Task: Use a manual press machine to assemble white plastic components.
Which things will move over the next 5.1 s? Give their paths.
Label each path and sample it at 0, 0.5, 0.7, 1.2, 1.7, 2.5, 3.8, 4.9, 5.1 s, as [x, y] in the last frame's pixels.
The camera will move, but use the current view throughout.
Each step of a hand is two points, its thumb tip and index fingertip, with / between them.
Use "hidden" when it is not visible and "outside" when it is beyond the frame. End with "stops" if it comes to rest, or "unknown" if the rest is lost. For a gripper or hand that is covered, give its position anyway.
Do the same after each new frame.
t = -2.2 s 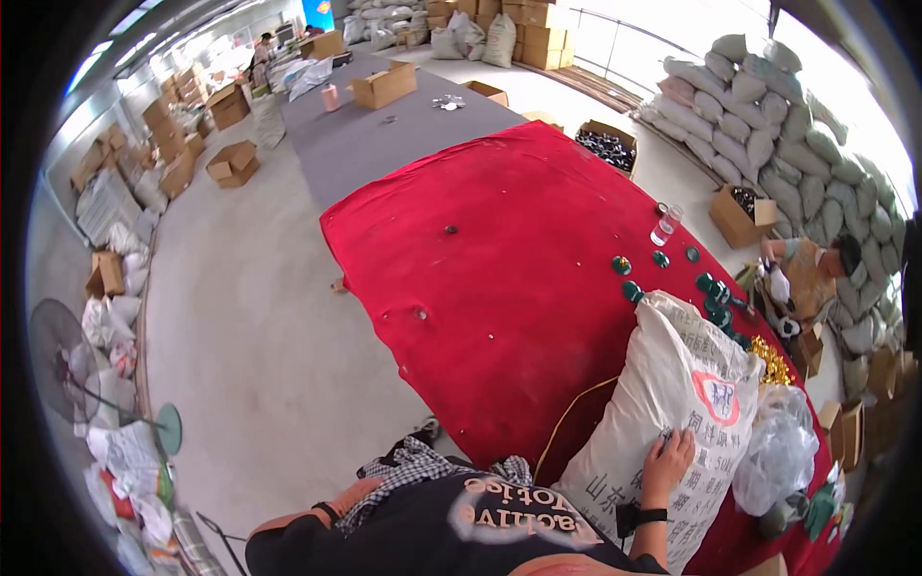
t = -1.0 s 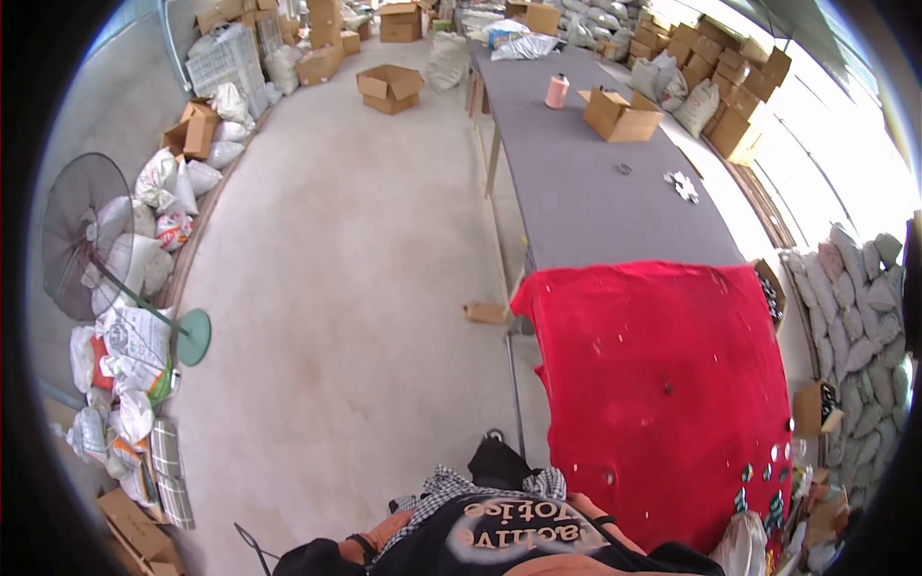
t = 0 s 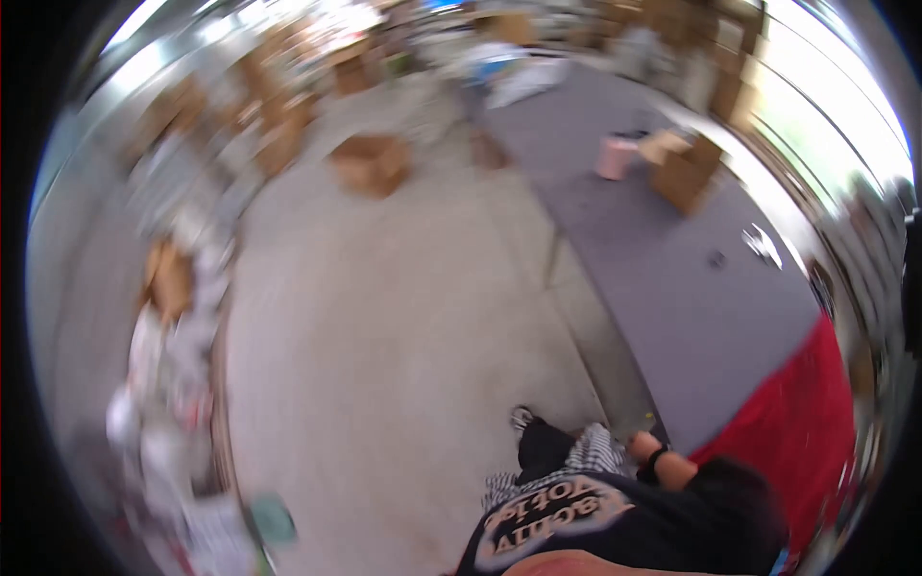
left hand: [443, 526]/[447, 520] [380, 362]/[387, 360] [359, 348]/[365, 346] [319, 284]/[325, 286] [304, 212]/[307, 216] [274, 195]/[273, 204] [285, 128]/[283, 131] [324, 87]/[323, 89] [338, 70]/[337, 72]
right hand: [626, 446]/[628, 447] [486, 330]/[487, 330] [443, 296]/[445, 296] [411, 236]/[418, 241] [375, 180]/[379, 184] [342, 143]/[346, 146] [332, 111]/[335, 114] [349, 84]/[350, 87] [354, 79]/[355, 82]

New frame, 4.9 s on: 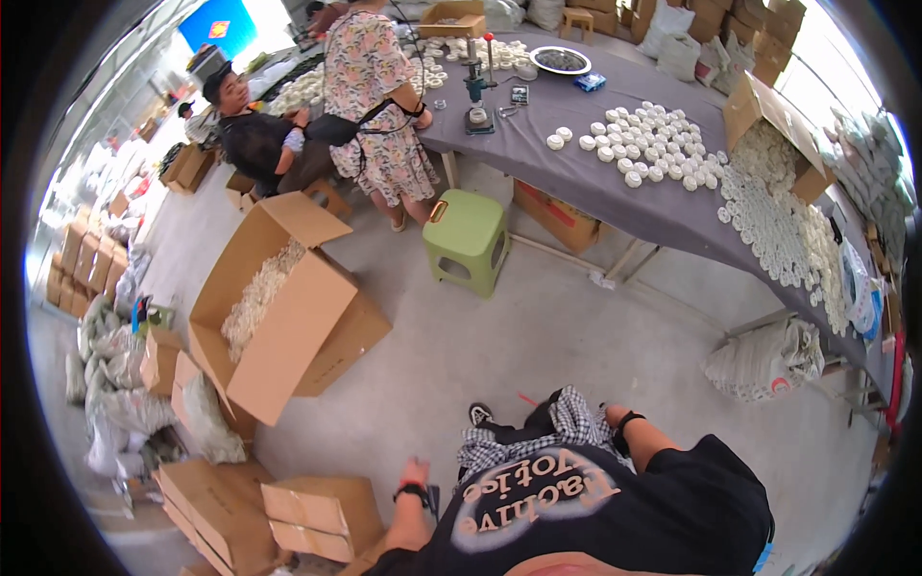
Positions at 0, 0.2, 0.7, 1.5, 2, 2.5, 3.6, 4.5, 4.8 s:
round white plastic component: [555, 141] [555, 141] [555, 141] [555, 141] [555, 141] [555, 141] [473, 116] [464, 90] [460, 85]
left hand: [431, 458]/[418, 454] [386, 368]/[377, 369] [416, 292]/[403, 285] [461, 160]/[453, 148] [394, 165]/[398, 162] [477, 152]/[450, 160] [477, 117]/[477, 116] [463, 87]/[468, 98] [455, 65]/[468, 76]
right hand: [606, 419]/[607, 417] [593, 390]/[596, 392] [542, 249]/[544, 253] [521, 176]/[530, 173] [510, 165]/[521, 152] [514, 159]/[524, 146] [481, 109]/[473, 120] [483, 109]/[481, 111] [495, 131]/[493, 132]

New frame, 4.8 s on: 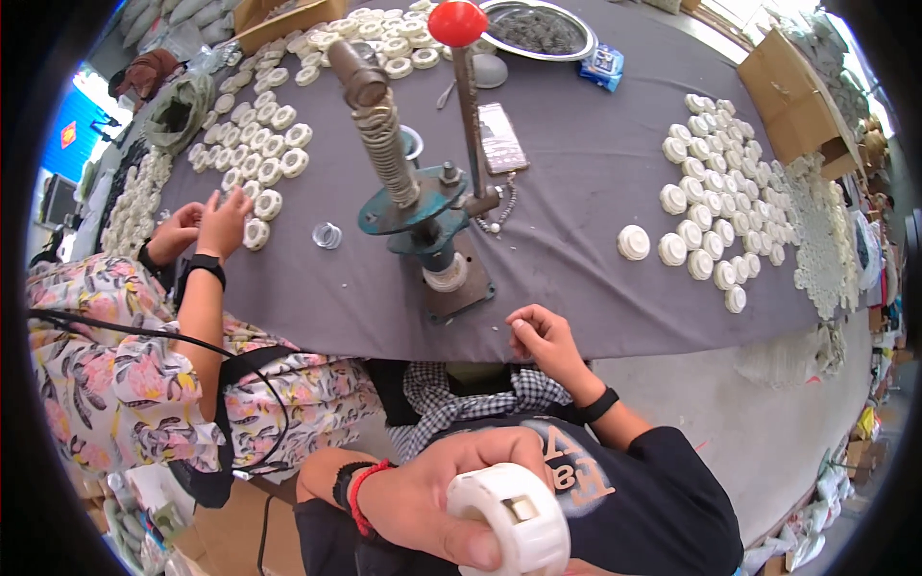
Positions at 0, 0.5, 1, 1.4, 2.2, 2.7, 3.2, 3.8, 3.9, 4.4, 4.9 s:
press lever with red knob: [468, 104] [468, 104] [468, 104] [468, 104] [466, 124] [473, 126] [521, 271] [457, 119] stops
round white plastic component: [509, 521] [531, 508] [429, 294] [444, 272] [439, 282] [441, 281] [446, 281] [424, 291] [391, 308] [314, 278] [314, 278]
round white plastic component: [632, 242] [632, 242] [632, 242] [632, 242] [632, 242] [632, 242] [632, 242] [632, 242] [632, 242] [530, 294] [439, 278]
left hand: [480, 557]/[534, 484] [498, 540]/[542, 470] [419, 276]/[421, 274] [422, 264]/[423, 254] [469, 289]/[426, 244] [470, 300]/[441, 253] [472, 296]/[435, 239] [449, 302]/[414, 268] [415, 309]/[379, 284] [458, 336]/[419, 298] [455, 291]/[418, 251]
right hand: [516, 321]/[508, 321] [516, 318]/[509, 319] [457, 316]/[475, 257] [448, 294]/[457, 246] [436, 26]/outside outside [519, 324]/[525, 273] [550, 269]/[559, 187] [545, 286]/[553, 238] [537, 293]/[535, 271] [457, 251]/[452, 266]

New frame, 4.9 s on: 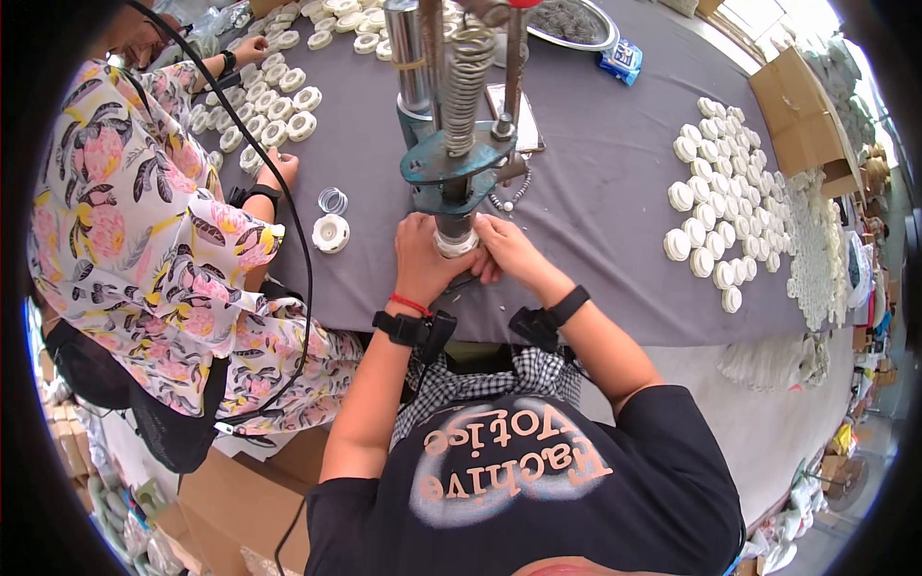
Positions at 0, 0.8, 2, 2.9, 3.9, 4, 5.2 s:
press lever with red knob: [514, 72] [535, 241] [511, 58] stops
round white plastic component: [457, 242] [461, 246] [345, 217] stops
left hand: [473, 254]/[440, 212] [487, 260]/[439, 207] [363, 201]/[318, 186] [323, 245]/[277, 243] [306, 240]/[286, 232] [307, 238]/[286, 230] [342, 235]/[294, 226]
right hand: [479, 214]/[470, 230] [538, 300]/[556, 248] [738, 242]/[734, 230] [769, 270]/[769, 260] [726, 260]/[730, 258] [727, 262]/[731, 261] [739, 271]/[740, 267]

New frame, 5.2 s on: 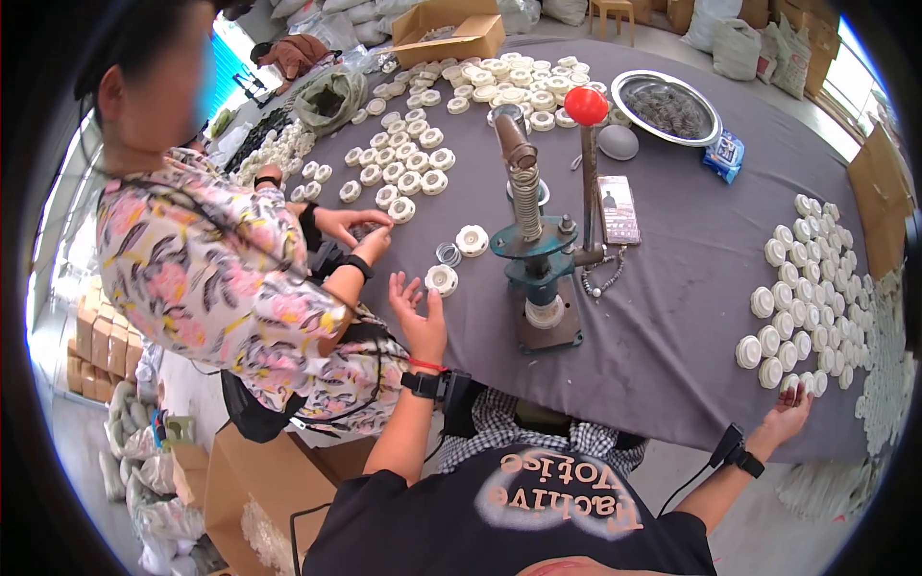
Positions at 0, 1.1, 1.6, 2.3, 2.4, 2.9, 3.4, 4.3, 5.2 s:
left hand: [434, 291]/[394, 273] [448, 303]/[421, 284] [449, 305]/[436, 293] [458, 300]/[445, 287] [455, 296]/[442, 284] [463, 303]/[450, 278] [427, 303]/[424, 297] [429, 299]/[427, 290] [419, 296]/[417, 285]
right hand: [805, 391]/[809, 386] [787, 384]/[793, 377] [738, 364]/[741, 356] [721, 363]/[719, 356] [721, 362]/[719, 355] [727, 356]/[726, 347] [544, 370]/[531, 357] [330, 510]/[289, 467] [323, 484]/[297, 441]

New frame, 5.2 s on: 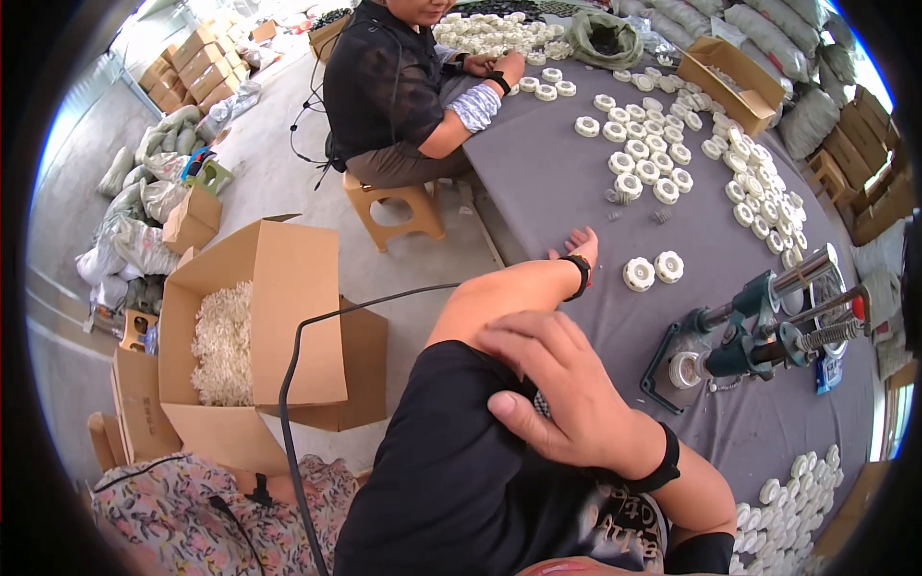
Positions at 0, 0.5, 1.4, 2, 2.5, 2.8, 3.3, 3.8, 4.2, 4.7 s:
round white plastic component: [668, 266] [668, 266] [668, 266] [668, 266] [667, 237] [655, 200] [663, 181] hidden hidden hidden
round white plastic component: [638, 274] [638, 274] [638, 274] [638, 274] [635, 232] [624, 193] [638, 180] hidden hidden hidden
round white plastic component: [742, 516] [742, 516] [742, 516] [742, 516] [742, 516] [742, 516] [742, 516] [743, 512] [720, 468] [684, 394]
left hand: [575, 262]/[578, 251] [593, 252]/[600, 243] [555, 256]/[563, 244] [617, 296]/[614, 262] [670, 257]/[676, 235] [662, 218]/[662, 198] [684, 251]/[688, 234] [656, 382]/[682, 343] [661, 399]/[678, 355] [670, 413]/[685, 340]
right hand: [490, 415]/[490, 341] [461, 396]/[452, 326] [517, 386]/[516, 340] [682, 442]/[696, 428] [672, 446]/[687, 434] [654, 461]/[669, 451] [676, 447]/[693, 435] [730, 499]/[748, 507] [703, 465]/[725, 463] [691, 389]/[675, 375]

